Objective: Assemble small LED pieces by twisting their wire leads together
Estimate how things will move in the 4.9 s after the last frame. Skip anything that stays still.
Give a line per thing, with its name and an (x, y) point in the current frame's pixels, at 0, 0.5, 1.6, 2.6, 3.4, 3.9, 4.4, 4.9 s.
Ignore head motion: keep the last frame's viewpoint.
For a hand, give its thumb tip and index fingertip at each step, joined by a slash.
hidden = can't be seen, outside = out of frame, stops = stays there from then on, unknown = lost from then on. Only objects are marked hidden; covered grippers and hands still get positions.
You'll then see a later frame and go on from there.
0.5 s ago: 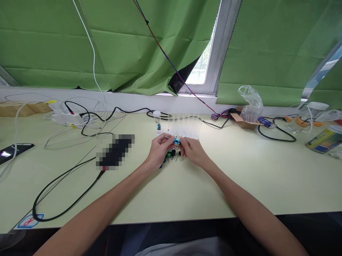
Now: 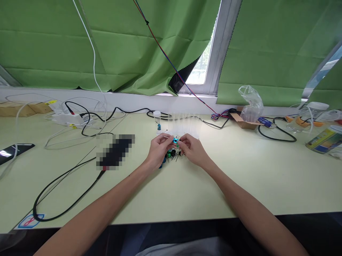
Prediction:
left hand: (176, 136)/(172, 139) (176, 136)/(172, 139) (176, 136)/(172, 139) (176, 136)/(172, 139) (177, 137)/(173, 139) (176, 137)/(173, 139) (179, 139)/(177, 138) (180, 143)/(179, 142)
right hand: (177, 142)/(180, 144) (176, 142)/(179, 143) (177, 142)/(180, 143) (178, 142)/(180, 145) (179, 139)/(182, 149) (179, 139)/(182, 150) (179, 138)/(180, 149) (187, 136)/(187, 141)

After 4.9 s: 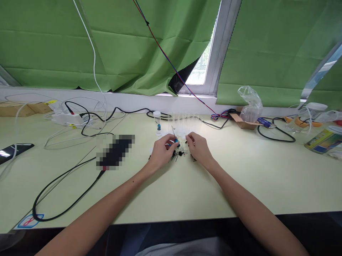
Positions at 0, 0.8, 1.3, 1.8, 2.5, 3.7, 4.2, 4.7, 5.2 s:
blue bead piece with wire lead: (176, 142) (178, 145) (180, 146) (183, 149) (186, 149) (180, 146) (179, 147) (181, 145) (184, 146)
small clear vial: hidden hidden hidden hidden hidden hidden (175, 122) (163, 135) (165, 139)
left hand: (180, 143)/(179, 142) (182, 147)/(181, 147) (182, 147)/(184, 147) (186, 151)/(188, 150) (177, 140)/(177, 141) (179, 126)/(173, 128) (178, 120)/(173, 120) (173, 132)/(167, 130) (170, 140)/(169, 132)
right hand: (187, 136)/(186, 141) (192, 138)/(189, 139) (188, 134)/(184, 131) (188, 133)/(188, 140) (188, 133)/(187, 136) (181, 140)/(177, 137) (179, 142)/(177, 138) (181, 138)/(182, 132) (186, 135)/(183, 135)

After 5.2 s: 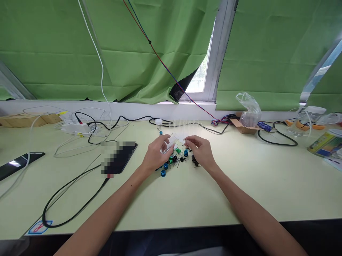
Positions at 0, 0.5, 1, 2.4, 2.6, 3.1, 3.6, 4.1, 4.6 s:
blue bead piece with wire lead: (186, 152) (189, 146) (185, 145) (176, 151) stops
small clear vial: (167, 146) (170, 150) (173, 152) stops
left hand: (173, 146)/(171, 139) (175, 151)/(175, 144) (177, 154)/(178, 147) (179, 155)/(180, 147) stops
right hand: (187, 141)/(184, 141) (195, 136)/(191, 136) (198, 133)/(197, 134) (188, 138)/(189, 138) (187, 138)/(188, 139) (188, 138)/(190, 143) stops

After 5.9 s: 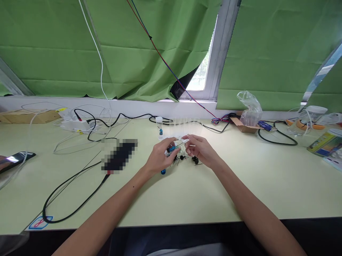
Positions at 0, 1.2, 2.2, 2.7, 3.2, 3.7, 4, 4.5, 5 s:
blue bead piece with wire lead: (172, 149) (170, 153) (171, 157) (170, 156) (169, 155) (172, 155) (178, 161) (178, 159) (178, 157)
small clear vial: (174, 147) (174, 151) (176, 154) (177, 156) (174, 151) (171, 153) (177, 159) stops
left hand: (179, 149)/(178, 141) (179, 153)/(181, 144) (178, 156)/(182, 150) (177, 157)/(182, 152) (178, 152)/(181, 145) (176, 143)/(173, 139) (184, 151)/(180, 148) (183, 149)/(178, 147) (181, 147)/(174, 147)
right hand: (189, 135)/(184, 139) (185, 145)/(183, 144) (182, 152)/(185, 151) (181, 153)/(185, 153) (182, 145)/(185, 147) (185, 147)/(185, 149) (185, 153)/(184, 152) stops

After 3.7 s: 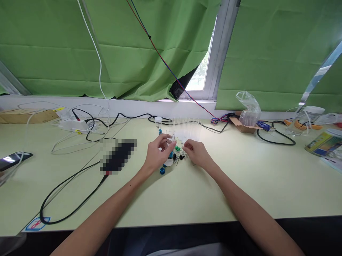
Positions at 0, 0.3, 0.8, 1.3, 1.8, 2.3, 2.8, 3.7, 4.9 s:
blue bead piece with wire lead: (171, 155) (177, 161) (177, 159) (177, 157) (178, 154) (181, 154) (182, 154) (184, 155) (184, 156)
small clear vial: (170, 153) (176, 159) (177, 158) (177, 156) (178, 156) (180, 155) stops
white vial cap: hidden hidden hidden hidden hidden hidden (162, 149) (161, 142) (167, 141)
left hand: (175, 143)/(172, 139) (183, 151)/(179, 149) (182, 149)/(177, 147) (180, 148)/(173, 147) (179, 144)/(174, 147) (164, 142)/(166, 140) (163, 148)/(166, 147) (160, 140)/(164, 137) (171, 138)/(172, 137)
right hand: (184, 147)/(185, 149) (184, 153)/(183, 152) (184, 153)/(182, 153) (184, 150)/(182, 152) (176, 158)/(176, 142) (176, 158)/(177, 144) (176, 162)/(177, 149) (176, 158)/(178, 153) (178, 159)/(181, 156)

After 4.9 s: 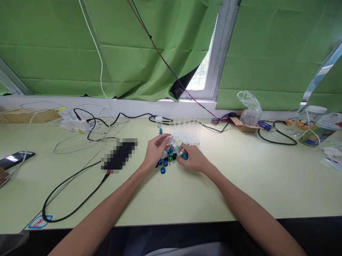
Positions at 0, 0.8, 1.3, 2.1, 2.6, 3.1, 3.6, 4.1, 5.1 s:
white vial cap: (168, 140) (169, 141) (168, 142) (165, 143) (165, 145) (166, 147) (166, 148) (166, 144) (163, 145)
left hand: (172, 137)/(172, 136) (173, 139)/(173, 136) (174, 139)/(173, 136) (172, 140)/(172, 144) (171, 143)/(170, 148) (168, 144)/(168, 149) (167, 144)/(168, 149) (163, 137)/(170, 145) (167, 140)/(167, 148)
right hand: (179, 159)/(181, 156) (180, 158)/(182, 155) (182, 157)/(181, 153) (182, 157)/(176, 149) (182, 158)/(175, 150) (182, 159)/(176, 153) (181, 159)/(176, 153) (182, 157)/(177, 151) (180, 159)/(175, 154)

